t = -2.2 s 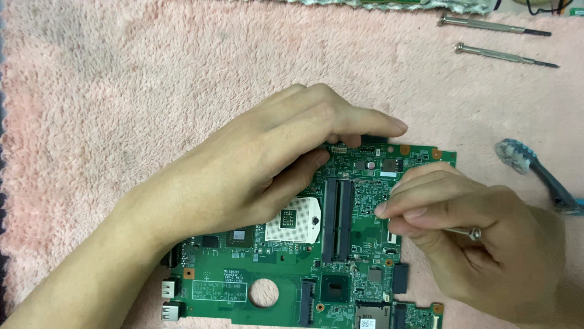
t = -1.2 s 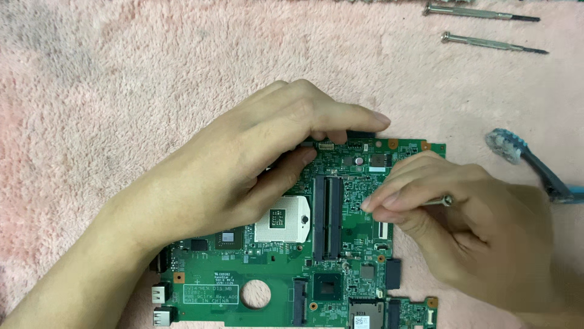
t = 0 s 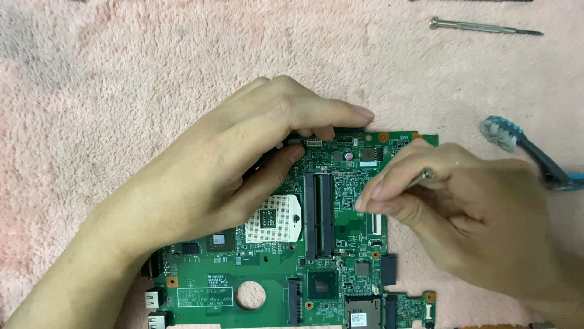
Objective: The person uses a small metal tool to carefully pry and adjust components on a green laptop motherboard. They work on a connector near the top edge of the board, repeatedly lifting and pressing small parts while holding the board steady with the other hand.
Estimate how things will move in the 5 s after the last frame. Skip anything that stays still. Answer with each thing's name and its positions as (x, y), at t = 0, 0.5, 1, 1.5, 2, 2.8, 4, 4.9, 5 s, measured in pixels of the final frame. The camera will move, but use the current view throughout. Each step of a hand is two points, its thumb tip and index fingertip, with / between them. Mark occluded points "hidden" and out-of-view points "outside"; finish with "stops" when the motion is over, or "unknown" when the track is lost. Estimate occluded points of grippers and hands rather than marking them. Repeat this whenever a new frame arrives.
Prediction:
small silver precision screwdriver: (401, 189) (411, 173) (390, 169) (386, 173) (388, 160) (375, 176) (384, 173) (387, 166) (379, 174)
left hand: (302, 146)/(360, 119) (304, 145)/(363, 121) (297, 154)/(367, 127) (222, 192)/(377, 138) (268, 167)/(367, 103) (278, 151)/(362, 83) (239, 179)/(363, 131) (253, 172)/(369, 127) (262, 164)/(370, 127)
right hand: (374, 196)/(377, 194) (376, 182)/(381, 180) (363, 178)/(365, 171) (367, 180)/(364, 179) (362, 177)/(356, 170) (354, 187)/(353, 182) (362, 184)/(365, 180) (364, 180)/(366, 176) (357, 188)/(356, 177)

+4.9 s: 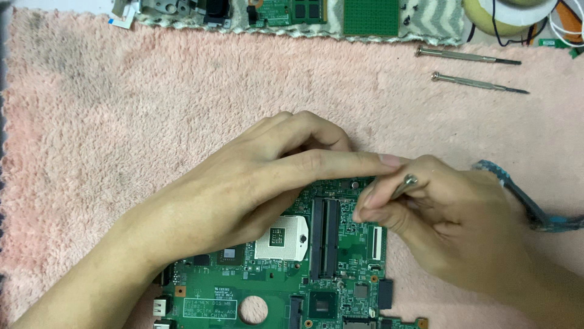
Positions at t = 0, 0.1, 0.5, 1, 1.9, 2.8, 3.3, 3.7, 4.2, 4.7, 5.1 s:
small silver precision screwdriver: (391, 196) (384, 203) (385, 196) (423, 165) (406, 223) (401, 231) stops
left hand: (270, 192)/(381, 164) (280, 186)/(382, 164) (280, 181)/(382, 161) (319, 170)/(372, 135) (315, 183)/(346, 172) (315, 182)/(321, 178) (317, 182)/(321, 181) (318, 182)/(320, 181) (316, 186)/(322, 182) stops
right hand: (370, 208)/(372, 204) (363, 214)/(362, 204) (362, 209)/(359, 201) (388, 187)/(398, 172) (392, 220)/(383, 218) (387, 224)/(389, 228) (389, 218)/(389, 225) (390, 221)/(388, 221) (391, 220)/(386, 224) (391, 215)/(390, 222) (389, 219)/(385, 221)

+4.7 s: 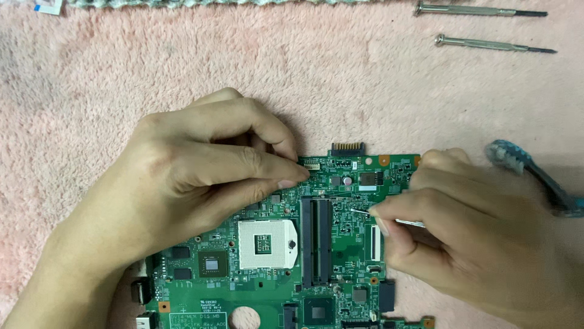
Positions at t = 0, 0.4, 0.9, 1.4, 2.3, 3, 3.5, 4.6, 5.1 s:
right hand: (389, 208)/(388, 218) (387, 214)/(382, 216) (386, 217)/(383, 212) (392, 213)/(390, 220) (388, 217)/(384, 210) (390, 213)/(381, 211) (394, 214)/(384, 211) (382, 217)/(378, 209) (387, 207)/(376, 203)

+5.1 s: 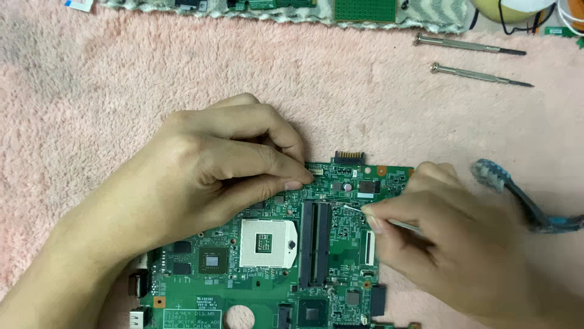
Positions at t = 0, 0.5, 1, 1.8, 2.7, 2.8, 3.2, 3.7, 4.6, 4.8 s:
right hand: (383, 214)/(374, 209) (380, 209)/(376, 213) (384, 212)/(377, 220) (371, 209)/(368, 215) (379, 212)/(377, 230) (383, 215)/(376, 220) (377, 210)/(376, 217) (381, 209)/(380, 218) (366, 207)/(378, 221) (370, 208)/(373, 222)

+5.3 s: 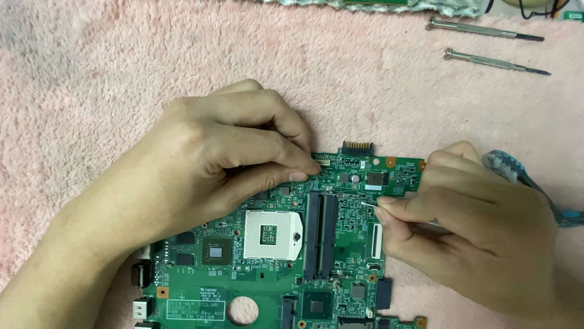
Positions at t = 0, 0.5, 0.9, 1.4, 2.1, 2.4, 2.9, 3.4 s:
small silver precision screwdriver: (411, 218) (401, 213) (397, 212) (405, 212) (405, 209) (397, 209) stops
left hand: (310, 181)/(318, 178) (313, 179)/(323, 167) (317, 179)/(327, 167) (323, 183)/(339, 164) (314, 186)/(333, 164) (313, 183)/(329, 161) (314, 184)/(325, 164) (312, 185)/(323, 166)
right hand: (383, 200)/(395, 217) (378, 201)/(407, 231) (377, 198)/(412, 234) (373, 194)/(413, 237) (382, 194)/(418, 232) (375, 197)/(405, 228) (376, 199)/(408, 233) (373, 195)/(415, 236)

